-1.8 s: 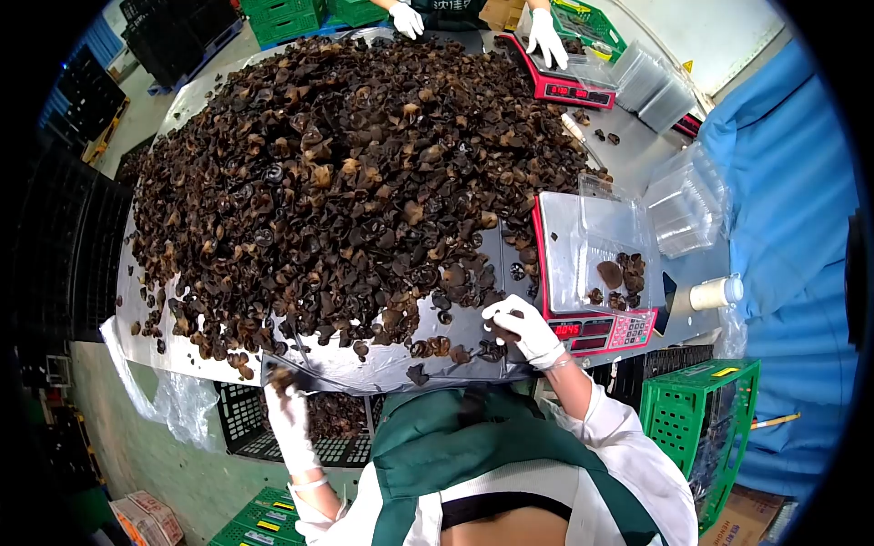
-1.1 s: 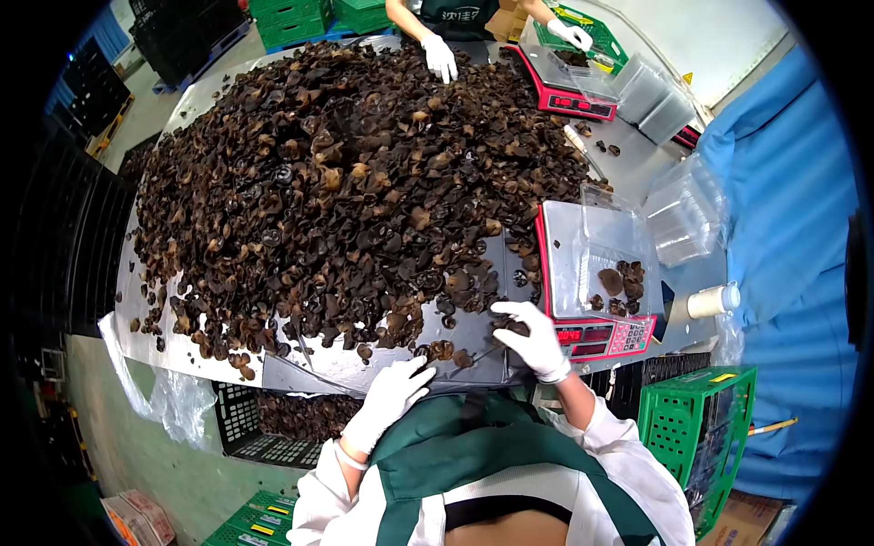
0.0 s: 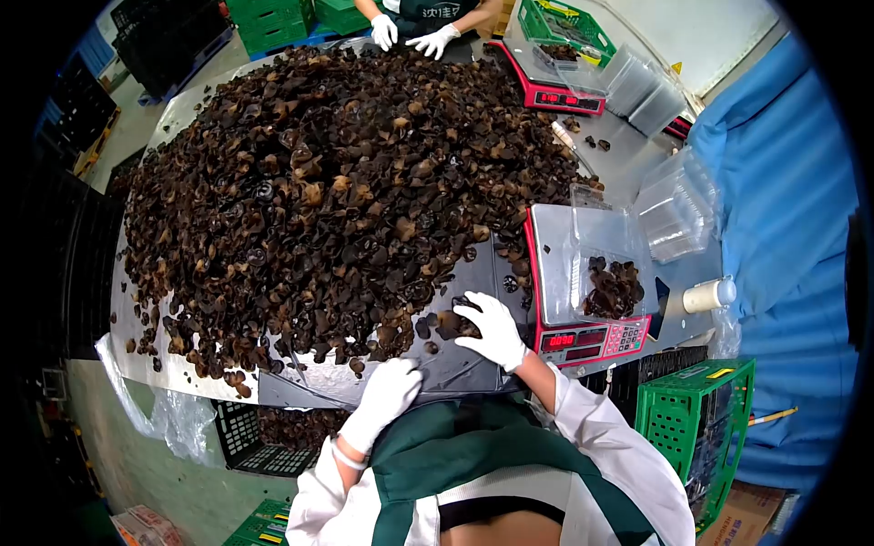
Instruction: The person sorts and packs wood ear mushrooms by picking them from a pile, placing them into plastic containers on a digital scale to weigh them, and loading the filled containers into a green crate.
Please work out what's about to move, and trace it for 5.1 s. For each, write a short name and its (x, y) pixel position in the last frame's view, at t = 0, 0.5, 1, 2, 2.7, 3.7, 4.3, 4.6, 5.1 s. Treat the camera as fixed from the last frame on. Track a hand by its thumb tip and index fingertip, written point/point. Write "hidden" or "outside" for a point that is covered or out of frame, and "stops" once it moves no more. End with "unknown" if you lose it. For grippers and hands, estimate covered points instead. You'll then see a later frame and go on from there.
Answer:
clear plastic clamshell container: (606, 262) (606, 262) (606, 262) (606, 262) (616, 260) (612, 261) (617, 260) (638, 259) (620, 261)
large handful of wood ear mushrooms: hidden (432, 315) (467, 328) (496, 301) (602, 284) stops
few brown wood ear mushrooms: hidden hidden hidden hidden hidden hidden (488, 312) (539, 303) (608, 292)
left hand: (419, 387)/(418, 379) (421, 306)/(420, 276) (407, 300)/(410, 286) (467, 282)/(502, 267) (573, 251)/(577, 248) (522, 347)/(525, 319) (473, 294)/(484, 280) (530, 284)/(544, 273) (614, 288)/(613, 291)
right hand: (459, 344)/(457, 308) (442, 340)/(436, 314) (473, 307)/(458, 301) (581, 285)/(552, 256) (695, 275)/(668, 257) (633, 305)/(635, 288) (634, 314)/(638, 299) (625, 308)/(627, 292) (644, 279)/(647, 267)

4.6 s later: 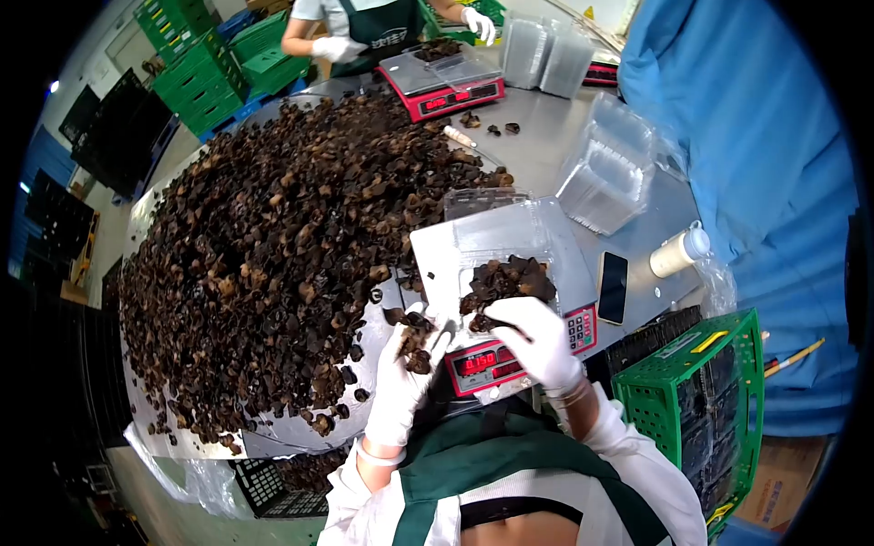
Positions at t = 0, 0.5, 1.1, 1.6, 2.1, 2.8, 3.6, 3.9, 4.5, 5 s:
clear plastic clamshell container: (503, 268) (504, 268) (490, 268) (499, 266) (499, 266) (499, 266) (501, 269) (500, 270) (503, 269) (506, 298)
few brown wood ear mushrooms: (414, 340) (489, 310) hidden hidden hidden hidden hidden hidden hidden hidden
handful of wood ear mushrooms: hidden hidden hidden (352, 336) (369, 359) (506, 294) (506, 294) (506, 294) (506, 294) hidden
left hand: (396, 324)/(414, 308) (492, 305)/(500, 305) (305, 452)/(296, 446) (335, 344)/(329, 339) (335, 377)/(332, 368) (450, 309)/(452, 285) (346, 421)/(343, 418) (394, 412)/(379, 406) (405, 337)/(392, 318) (449, 329)/(454, 323)
right hand: (500, 328)/(494, 311) (534, 282)/(534, 267) (504, 286)/(497, 277) (333, 319)/(333, 311) (386, 348)/(390, 345) (553, 335)/(550, 332) (559, 298)/(559, 287) (554, 301)/(554, 291) (569, 267)/(576, 238) (565, 308)/(572, 289)

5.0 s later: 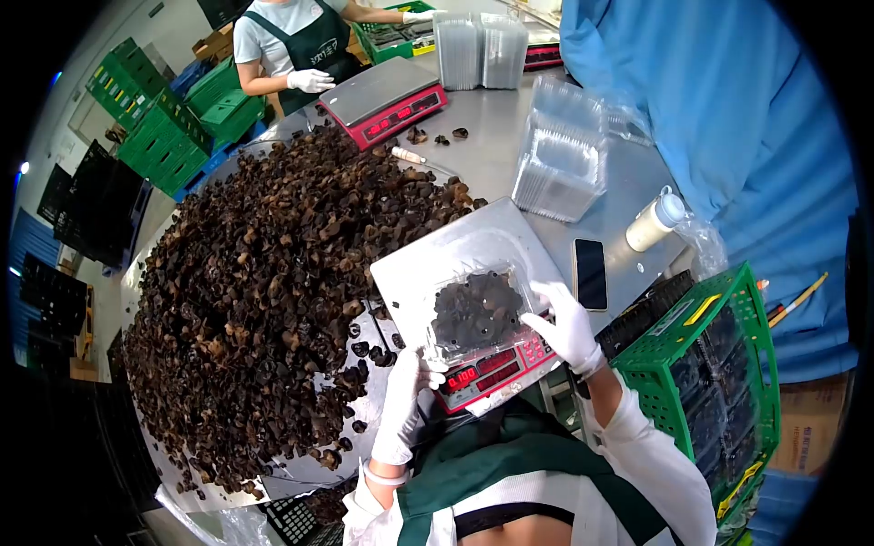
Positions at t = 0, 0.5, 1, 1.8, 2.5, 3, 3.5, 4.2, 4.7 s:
clear plastic clamshell container: (477, 310) (466, 374) (481, 377) (706, 459) hidden hidden hidden hidden hidden
clear plastic clamshell container: hidden hidden hidden hidden (584, 149) (553, 169) (476, 269) (490, 266) (490, 266)
left hand: (419, 354)/(426, 346) (410, 367)/(403, 354) (444, 338)/(452, 330) (559, 349)/(563, 337) (504, 381)/(503, 365) (402, 441)/(395, 428) (349, 450)/(346, 441) (346, 453)/(348, 448) (305, 445)/(310, 440)
right hand: (530, 313)/(536, 292) (511, 353)/(510, 318) (557, 376)/(560, 326) (734, 445)/(737, 444) (618, 179)/(622, 173) (568, 173)/(582, 170) (514, 351)/(522, 337) (372, 415)/(373, 412) (333, 387)/(334, 378)

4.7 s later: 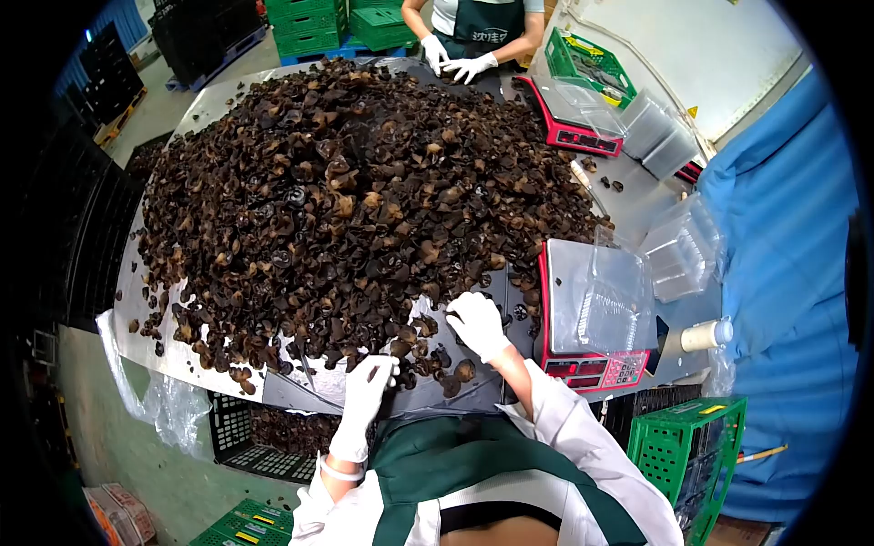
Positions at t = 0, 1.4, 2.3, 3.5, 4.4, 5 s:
small handful of brown mushrooms: hidden (460, 357) (558, 328) (618, 326) stops
left hand: (388, 365)/(394, 361) (415, 373)/(410, 367) (379, 346)/(379, 341) (287, 418)/(282, 414) (314, 413)/(303, 403) (436, 384)/(432, 366)
right hand: (445, 320)/(450, 313) (451, 362)/(446, 353) (581, 312)/(560, 296) (393, 378)/(382, 361) (471, 354)/(463, 342) (499, 337)/(484, 329)

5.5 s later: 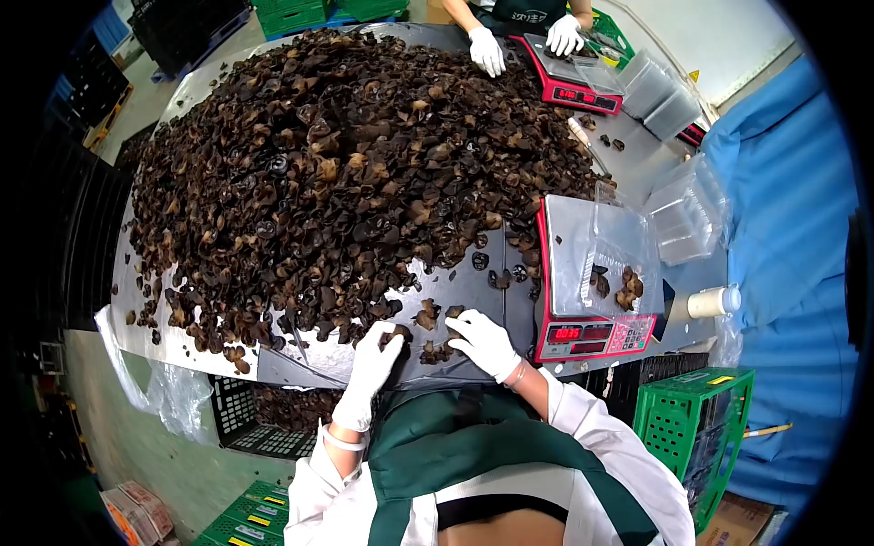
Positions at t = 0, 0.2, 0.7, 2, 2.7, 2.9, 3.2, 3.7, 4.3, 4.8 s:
few dark wood ear mushrooms: (457, 317) (468, 323) (480, 315) (612, 276) hidden hidden hidden hidden hidden hidden
left hand: (400, 338)/(399, 334) (388, 343)/(388, 337) (402, 349)/(402, 341) (432, 349)/(420, 304) (260, 394)/(231, 375) (297, 344)/(268, 321) (332, 252)/(303, 218) (412, 305)/(405, 272) (368, 351)/(361, 335) (371, 345)/(358, 328)
right hand: (449, 342)/(450, 320) (461, 326)/(455, 312) (494, 302)/(465, 298) (448, 355)/(447, 292) (328, 368)/(306, 318) (333, 230)/(332, 180) (355, 235)/(322, 186) (439, 293)/(418, 252) (493, 336)/(500, 308) (499, 424)/(495, 421)

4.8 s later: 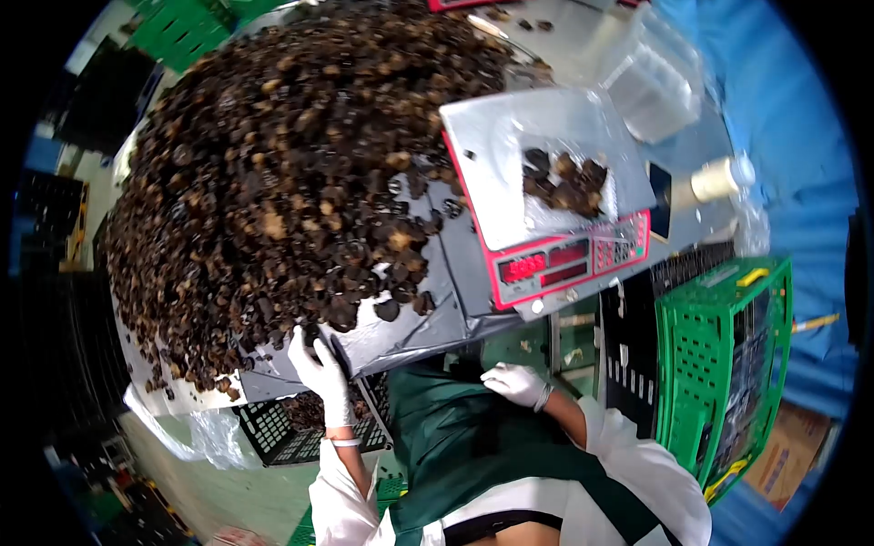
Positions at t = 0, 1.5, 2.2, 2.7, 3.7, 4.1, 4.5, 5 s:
left hand: (317, 341)/(298, 329) (309, 337)/(296, 326) (313, 337)/(302, 329) (314, 337)/(303, 328) (325, 341)/(311, 331) (320, 344)/(308, 334) (314, 319)/(302, 304) (341, 289)/(335, 284)
right hand: (487, 384)/(485, 381) (512, 365)/(505, 379) (510, 387)/(500, 391) (495, 394)/(499, 400) (510, 385)/(514, 380) (511, 362)/(508, 354) (408, 260)/(405, 235) (425, 263)/(416, 237)

